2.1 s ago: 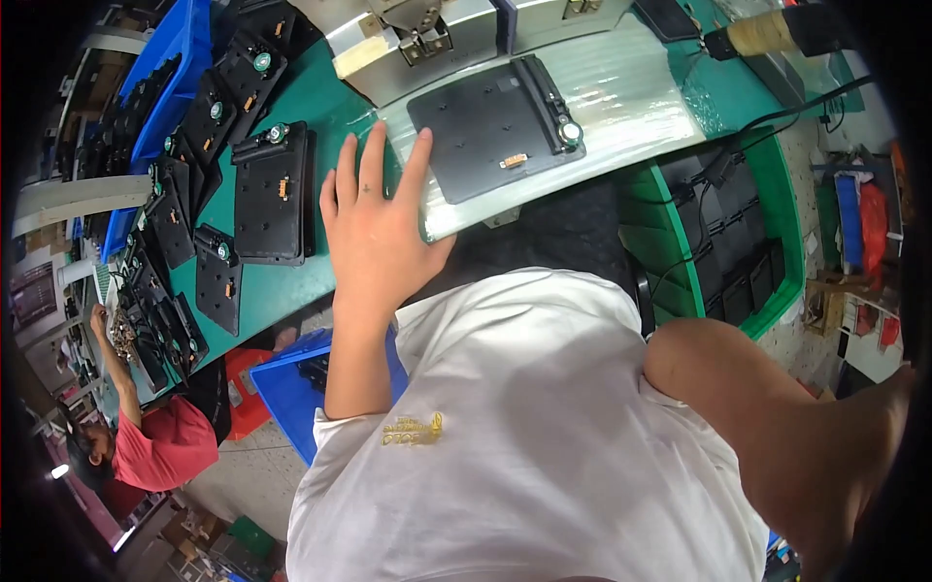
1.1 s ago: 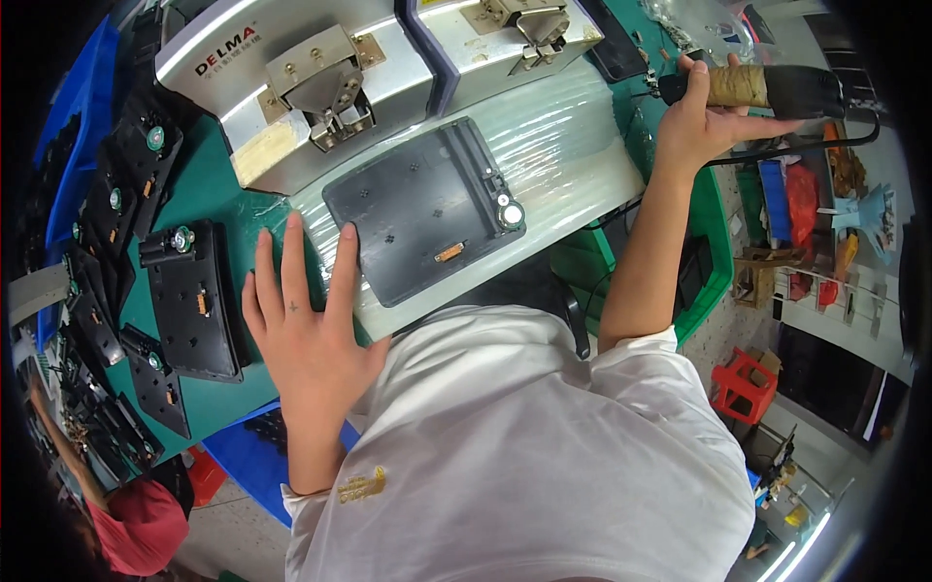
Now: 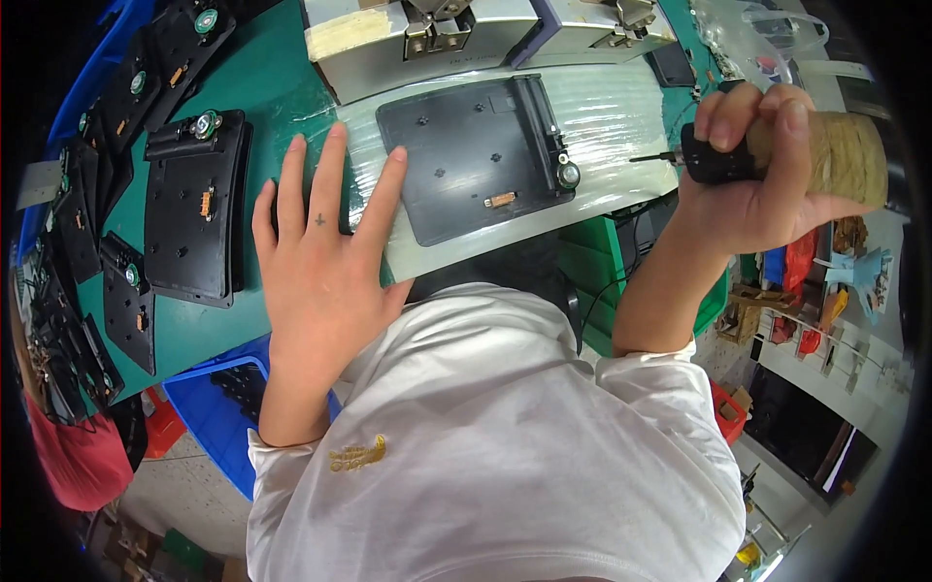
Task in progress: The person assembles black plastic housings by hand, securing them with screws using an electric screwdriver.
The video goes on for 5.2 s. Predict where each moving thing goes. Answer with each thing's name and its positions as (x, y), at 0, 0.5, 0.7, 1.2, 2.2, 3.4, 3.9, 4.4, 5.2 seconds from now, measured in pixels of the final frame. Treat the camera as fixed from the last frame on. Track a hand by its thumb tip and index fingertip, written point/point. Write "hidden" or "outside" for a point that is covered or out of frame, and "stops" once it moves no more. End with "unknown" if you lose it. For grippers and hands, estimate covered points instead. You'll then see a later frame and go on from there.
electric screwdriver with taped grip: (823, 157) hidden hidden outside (715, 173) (625, 142) (822, 66) (807, 109) (792, 150)
left hand: (384, 269)/(404, 160) (401, 273)/(416, 164) (404, 277)/(417, 166) (403, 275)/(415, 169) (373, 254)/(399, 164) (379, 281)/(406, 171) (406, 291)/(424, 200) (405, 304)/(419, 203) (381, 278)/(404, 241)

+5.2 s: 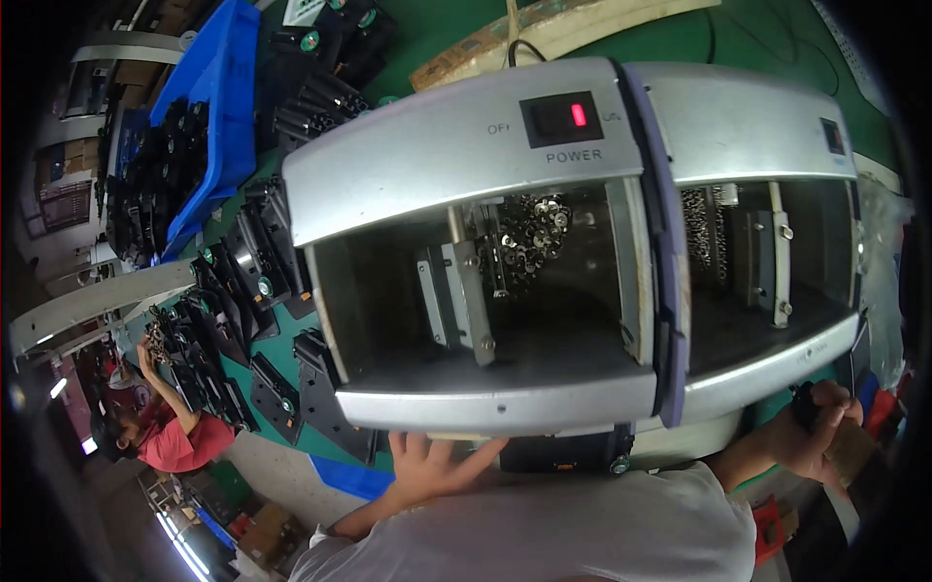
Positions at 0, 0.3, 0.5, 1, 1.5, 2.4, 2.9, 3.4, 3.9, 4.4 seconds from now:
electric screwdriver with taped grip: (848, 451) (860, 447) (863, 447) (864, 421) (877, 362) (874, 350) (852, 315) (852, 318) (850, 323) (859, 332)
black plastic housing: (565, 451) (565, 451) (565, 451) (565, 451) (558, 421) (417, 508) (255, 469) (316, 419) (322, 404) (331, 417)
left hand: (480, 440)/(502, 428) (484, 462)/(496, 439) (485, 461)/(501, 446) (488, 439)/(504, 426) (552, 476)/(578, 457) (387, 509)/(375, 512) (207, 472)/(182, 455) (335, 425)/(365, 377) (336, 398)/(355, 353) (337, 415)/(346, 373)
right hand: (834, 405)/(834, 405) (845, 394)/(841, 393) (845, 382)/(840, 384) (848, 371)/(862, 392) unknown

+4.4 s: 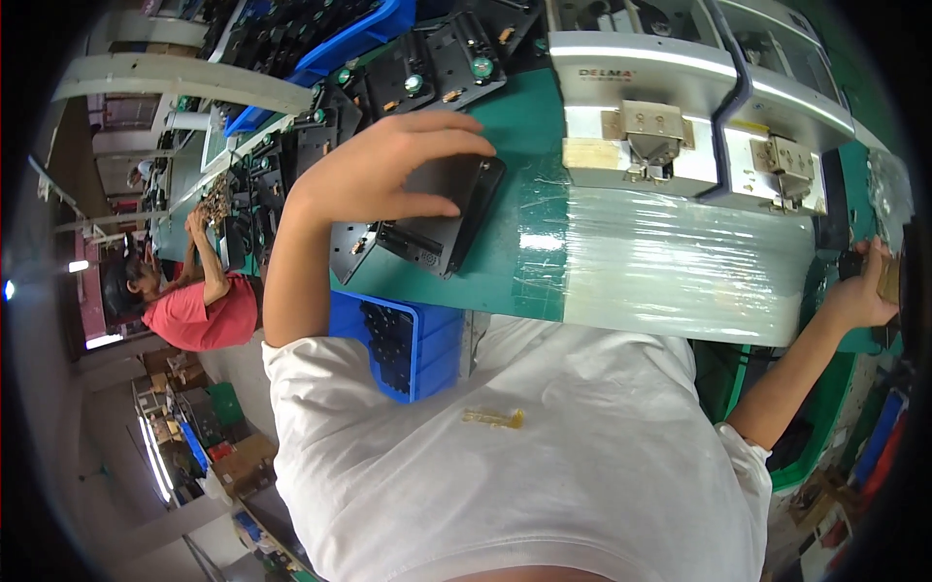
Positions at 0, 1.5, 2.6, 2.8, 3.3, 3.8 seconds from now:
electric screwdriver with taped grip: (888, 279) (895, 277) (907, 289) (876, 180) (751, 116) (831, 247)
black plastic housing: (351, 247) (316, 228) (654, 272) (646, 266) (644, 266) (632, 246)
left hand: (444, 204)/(483, 146) (345, 229)/(301, 188) (653, 326)/(684, 245) (639, 330)/(665, 267) (636, 330)/(667, 277) (645, 317)/(657, 266)
right hand: (876, 240)/(880, 245) (875, 233)/(890, 244) (870, 228)/(893, 214) unknown

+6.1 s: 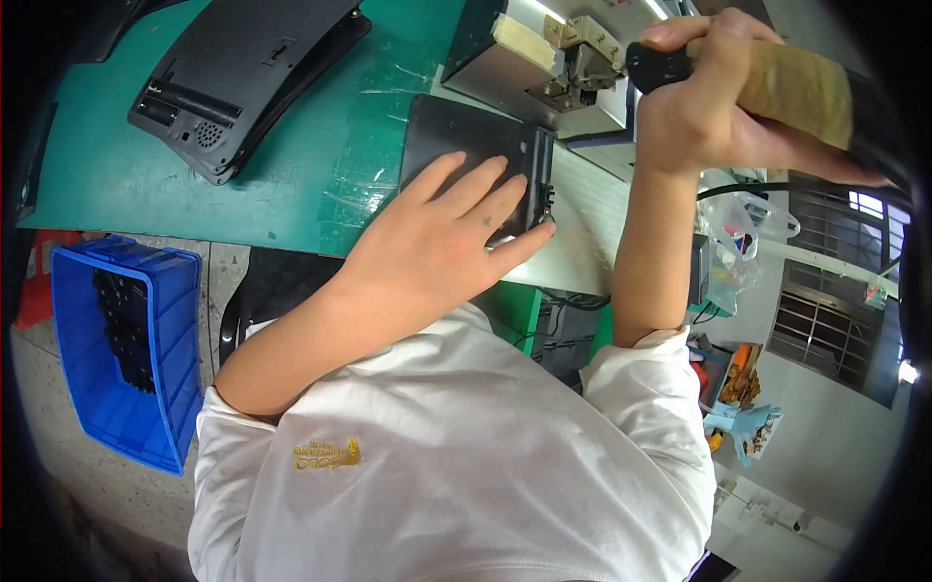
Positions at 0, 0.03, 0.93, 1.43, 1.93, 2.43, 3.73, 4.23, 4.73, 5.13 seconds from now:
electric screwdriver with taped grip: (794, 90) (788, 87) (786, 96) (761, 293) (720, 274) (712, 272) (791, 169) (800, 186) (792, 247) (762, 236)
black plastic housing: (475, 160) (477, 160) (480, 157) (476, 157) (475, 157) (473, 157) (470, 167) (470, 168) (493, 171) (483, 166)
right hand: (738, 27)/(874, 144) (735, 28)/(871, 147) (727, 33)/(862, 158) (738, 260)/(745, 244) (689, 236)/(683, 225) (670, 242)/(668, 227) (757, 136)/(836, 204) (772, 155)/(843, 215) (783, 235)/(766, 214) (753, 239)/(712, 211)

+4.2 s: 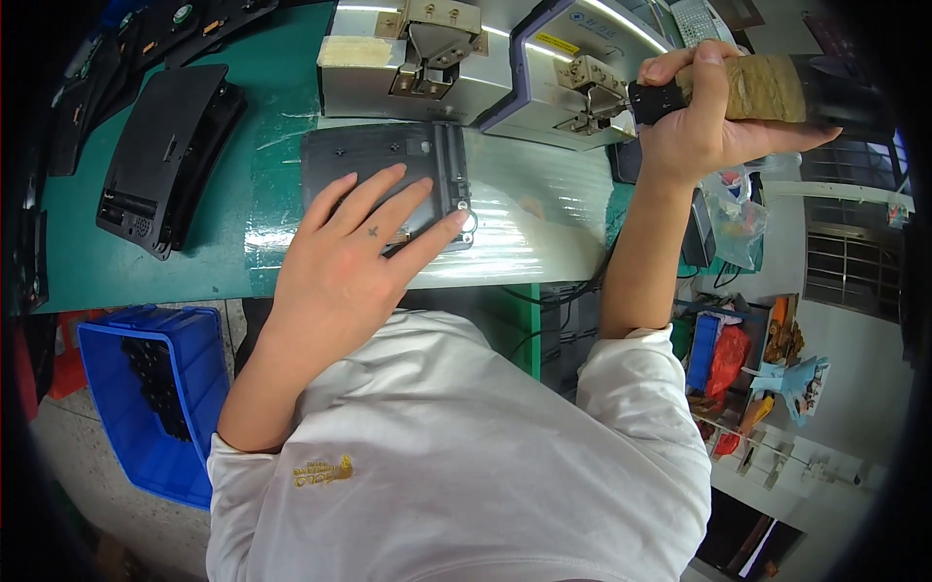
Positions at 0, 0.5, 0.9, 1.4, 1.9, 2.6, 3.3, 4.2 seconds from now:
electric screwdriver with taped grip: (765, 87) (746, 152) (677, 146) (678, 155) (677, 167) (626, 178) (599, 193) (572, 184)
left hand: (391, 275)/(455, 219) (437, 248)/(441, 202) (439, 247)/(431, 223) (437, 250)/(430, 232) (436, 252)/(428, 233) (361, 224)/(353, 207) (369, 270)/(368, 238) (381, 294)/(382, 272)
right hand: (712, 58)/(830, 110) (730, 140)/(688, 117) (675, 158)/(587, 139) (696, 165)/(591, 142) (669, 190)/(586, 170) (579, 176)/(528, 151) (526, 172)/(513, 159) (485, 175)/(492, 168)

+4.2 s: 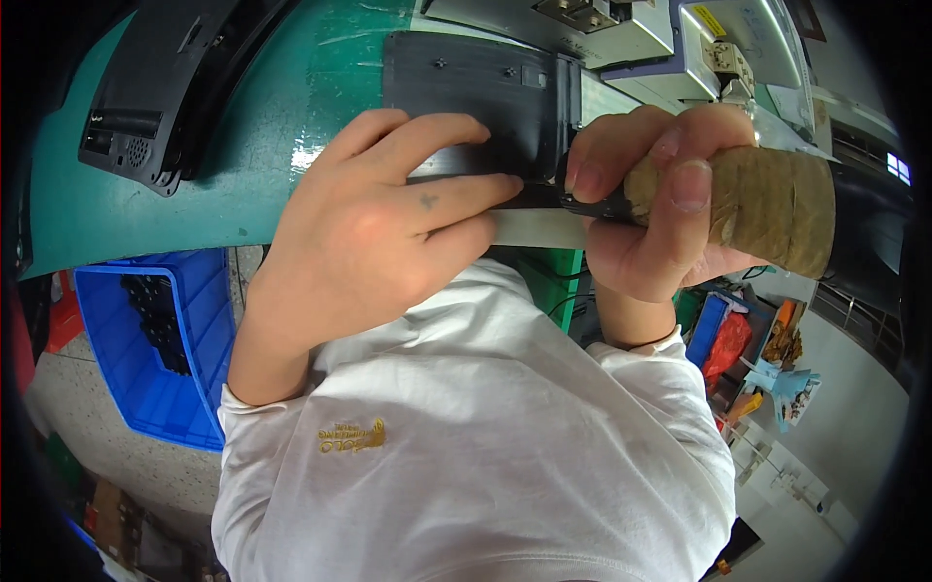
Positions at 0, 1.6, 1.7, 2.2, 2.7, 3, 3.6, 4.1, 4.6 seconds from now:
electric screwdriver with taped grip: (772, 207) (715, 163) (732, 182) (803, 246) (807, 290) (790, 283) (775, 211) (758, 195) (739, 271)
black plastic housing: (481, 113) (484, 112) (477, 111) (481, 117) (489, 114) (485, 108) (489, 103) stops
left hand: (461, 245)/(471, 220) (463, 224)/(465, 203) (457, 217)/(461, 195) (466, 212)/(451, 199) (465, 216)/(456, 197) (465, 221)/(456, 201) (468, 236)/(489, 158) (471, 236)/(491, 162) (477, 235)/(495, 155)
right hand: (689, 157)/(671, 142) (544, 150)/(550, 117) (618, 145)/(649, 118) (756, 225)/(752, 178) (732, 289)/(693, 194) (732, 303)/(663, 197) (675, 155)/(662, 132) (633, 124)/(640, 113) (615, 220)/(640, 169)

